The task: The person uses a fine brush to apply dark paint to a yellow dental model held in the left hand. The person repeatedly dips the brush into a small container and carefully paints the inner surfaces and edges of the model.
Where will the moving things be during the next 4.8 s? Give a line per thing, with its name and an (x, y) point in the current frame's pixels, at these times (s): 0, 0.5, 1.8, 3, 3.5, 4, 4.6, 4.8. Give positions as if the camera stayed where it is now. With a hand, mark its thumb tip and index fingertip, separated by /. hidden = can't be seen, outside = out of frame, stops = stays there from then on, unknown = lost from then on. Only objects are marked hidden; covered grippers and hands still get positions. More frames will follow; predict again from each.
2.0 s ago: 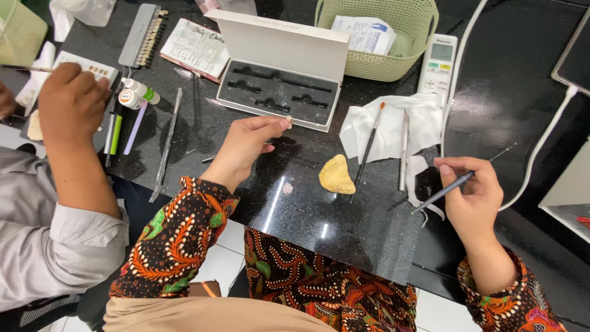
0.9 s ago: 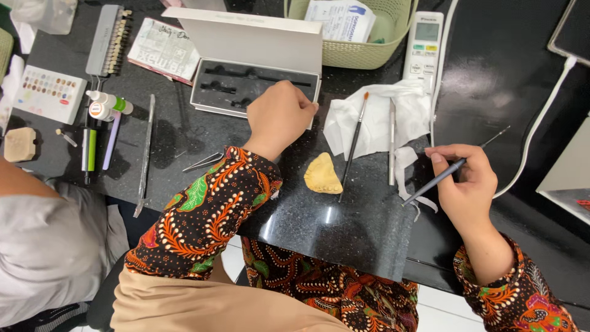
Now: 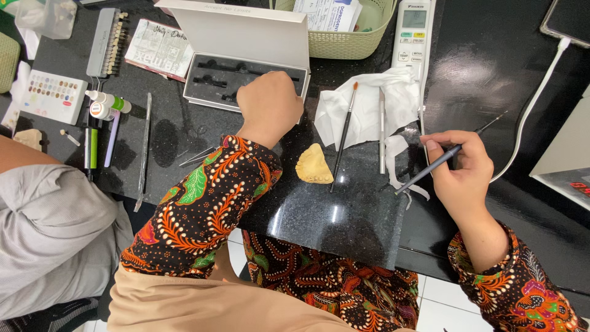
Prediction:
dark grey-handled paint brush: (444, 158) (445, 157) (382, 194) (375, 168) (371, 176) (372, 179) (387, 154) (400, 128)
yellow dental model: (313, 165) (313, 165) (313, 165) (319, 171) (322, 176) stops
small ivory dental crown: hidden hidden (327, 199) (327, 166) (326, 183) (328, 188) (312, 160) (300, 119)
left hand: (290, 99)/(283, 98) (295, 102)/(289, 103) (314, 197)/(326, 202) (316, 178)/(310, 151) (317, 189)/(315, 168) (317, 194)/(314, 174) (307, 169)/(300, 155) (297, 125)/(293, 111)
right hand: (430, 143)/(439, 137) (431, 142)/(440, 137) (336, 196)/(320, 179) (335, 161)/(328, 158) (329, 172)/(320, 169) (332, 180)/(324, 176) (344, 140)/(335, 128) (368, 102)/(364, 94)

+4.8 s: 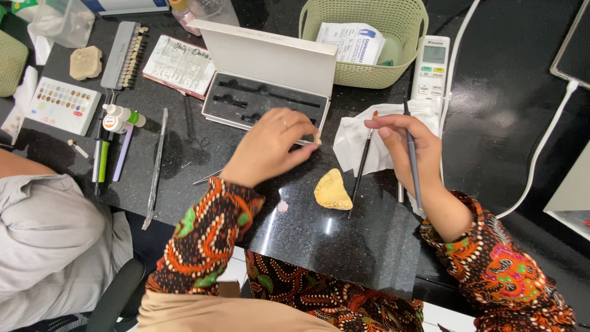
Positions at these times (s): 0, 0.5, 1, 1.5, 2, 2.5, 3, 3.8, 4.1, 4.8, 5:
dark grey-handled paint brush: (412, 155) (408, 156) (405, 158) (406, 158) (405, 157) (407, 155) (471, 184) (422, 197) (427, 188) (428, 209) (405, 230)
small ivory dental crown: (317, 141) (316, 130) (316, 131) (316, 131) (315, 131) (325, 131) stops
silver craft knife: (400, 175) (400, 175) (400, 175) (400, 175) (400, 175) (400, 175) (400, 175) (400, 175) (490, 192) (380, 174) (359, 185)
left hand: (314, 147)/(312, 133) (313, 133)/(311, 125) (312, 135)/(312, 126) (311, 134)/(311, 125) (308, 135)/(310, 126) (298, 181)/(306, 151) (53, 98)/(45, 95) (60, 113)/(50, 68) (285, 176)/(291, 160) (363, 206)/(378, 190) (365, 200)/(374, 195)
right hand: (383, 129)/(378, 121) (379, 134)/(376, 126) (377, 134)/(374, 126) (377, 135)/(375, 126) (376, 136)/(375, 126) (384, 129)/(377, 126) (465, 140)/(452, 138) (405, 191)/(426, 188) (425, 177)/(433, 173) (404, 190)/(413, 182) (385, 205)/(395, 201)

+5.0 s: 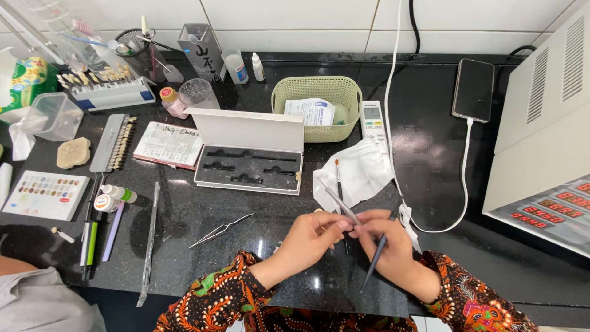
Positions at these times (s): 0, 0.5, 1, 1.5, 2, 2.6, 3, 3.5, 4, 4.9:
dark grey-handled paint brush: (381, 245) (423, 220) (418, 206) (445, 234) (439, 233) (411, 234) (431, 224) (477, 201) (447, 216) (419, 225)
silver craft knife: (341, 204) (387, 177) (384, 177) (365, 189) stops
torn strip of white tissue: (407, 221) (409, 223) (412, 225) (415, 226) (395, 209) (363, 211) (363, 199) (428, 180) (397, 207) (379, 223)
left hand: (345, 226)/(351, 221) (324, 248)/(326, 194) (322, 252)/(333, 205) (331, 243)/(338, 206) (370, 240)/(374, 215) (345, 207)/(349, 199) (324, 187)/(329, 180) (340, 195)/(341, 183) (367, 216)/(380, 190) (356, 236)/(369, 211)
right hand: (361, 228)/(368, 223) (399, 204)/(409, 194) (398, 193)/(401, 191) (424, 232)/(433, 223) (410, 212)/(423, 210) (383, 224)/(389, 216) (404, 211)/(407, 202) (454, 185)/(459, 177) (417, 210)/(419, 198) (396, 218)/(393, 211)

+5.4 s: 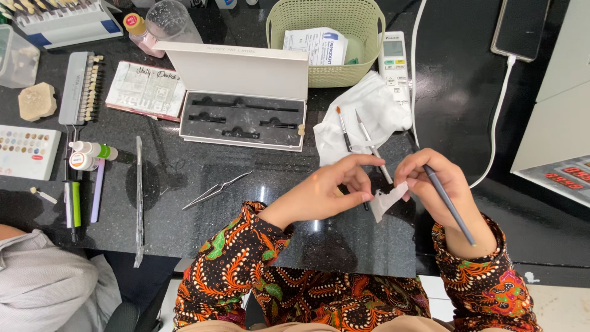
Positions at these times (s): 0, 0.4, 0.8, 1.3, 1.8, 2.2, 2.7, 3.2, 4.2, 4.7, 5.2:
dark grey-handled paint brush: (440, 189) (437, 191) (431, 190) (381, 196) (389, 197) (367, 199) (360, 199) (370, 198) (370, 197) (367, 197) (365, 202)
yellow dental model: (335, 194) (335, 194) (335, 194) (329, 189) (326, 197) (324, 197) (324, 189) (329, 195) (328, 179) stops
torn strip of white tissue: (387, 199) (389, 195) (377, 202) (342, 198) (342, 194) (336, 202) (337, 201) (342, 200) (345, 201) (346, 203) (341, 201)
left hand: (369, 198)/(384, 161) (366, 203)/(383, 159) (359, 207)/(380, 166) (332, 197)/(351, 166) (331, 195)/(354, 172) (332, 198)/(349, 173) (332, 198)/(331, 181) (332, 212)/(331, 195) (335, 218)/(340, 203) (334, 220)/(341, 207) (325, 218)/(337, 206)
right hand: (408, 181)/(405, 174) (406, 183)/(403, 175) (404, 182)/(400, 176) (358, 200)/(361, 182) (362, 197)/(365, 181) (347, 208)/(346, 193) (341, 208)/(338, 196) (350, 209)/(346, 189) (354, 202)/(349, 190) (353, 200)/(348, 190) (353, 206)/(349, 201)

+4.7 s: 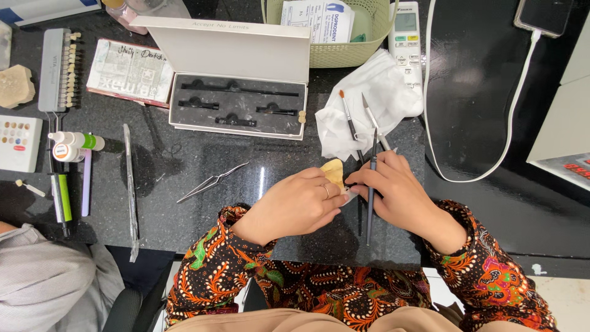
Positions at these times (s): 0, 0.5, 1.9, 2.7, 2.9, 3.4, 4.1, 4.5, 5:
dark grey-handled paint brush: (372, 188) (369, 194) (400, 136) outside outside outside outside outside (439, 132)
yellow dental model: (333, 174) (333, 174) (326, 172) (321, 179) (321, 178) (320, 175) (318, 184) (319, 181) (324, 184)
torn strip of white tissue: (348, 195) (344, 193) (338, 193) (338, 202) (340, 199) (341, 195) (337, 201) stops
left hand: (336, 213)/(343, 199) (326, 211)/(339, 198) (329, 205)/(338, 188) (325, 210)/(332, 200) (329, 209)/(335, 201) (332, 211)/(336, 202) (328, 217)/(323, 209) (325, 211)/(324, 205) (323, 212)/(328, 202)
right hand: (356, 191)/(351, 181) (356, 197)/(352, 193) (408, 143)/(377, 126) outside outside outside outside outside (477, 147)/(459, 147)

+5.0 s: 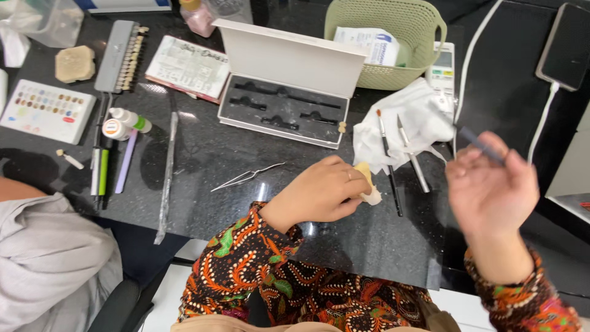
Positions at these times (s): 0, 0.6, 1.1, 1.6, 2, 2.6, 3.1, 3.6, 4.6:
dark grey-handled paint brush: (475, 140) (455, 238) (429, 255) (415, 259) (412, 260) (409, 260) (408, 261) (406, 261) (421, 264)
yellow dental model: (363, 175) (361, 176) (362, 177) (362, 178) (364, 178) (362, 180) (362, 186) stops
left hand: (357, 203)/(363, 195) (361, 206)/(365, 201) (357, 213)/(361, 205) (355, 213)/(355, 206) (357, 206)/(365, 197) (356, 207)/(368, 197) (360, 210)/(366, 192) (355, 208)/(363, 199) (354, 207)/(369, 196)
right hand: (511, 157)/(494, 156) (445, 236)/(448, 227) (411, 249)/(417, 240) (392, 249)/(401, 241) (389, 250)/(398, 243) (388, 251)/(397, 246) (387, 251)/(396, 245) (386, 252)/(395, 247) (402, 253)/(408, 247)

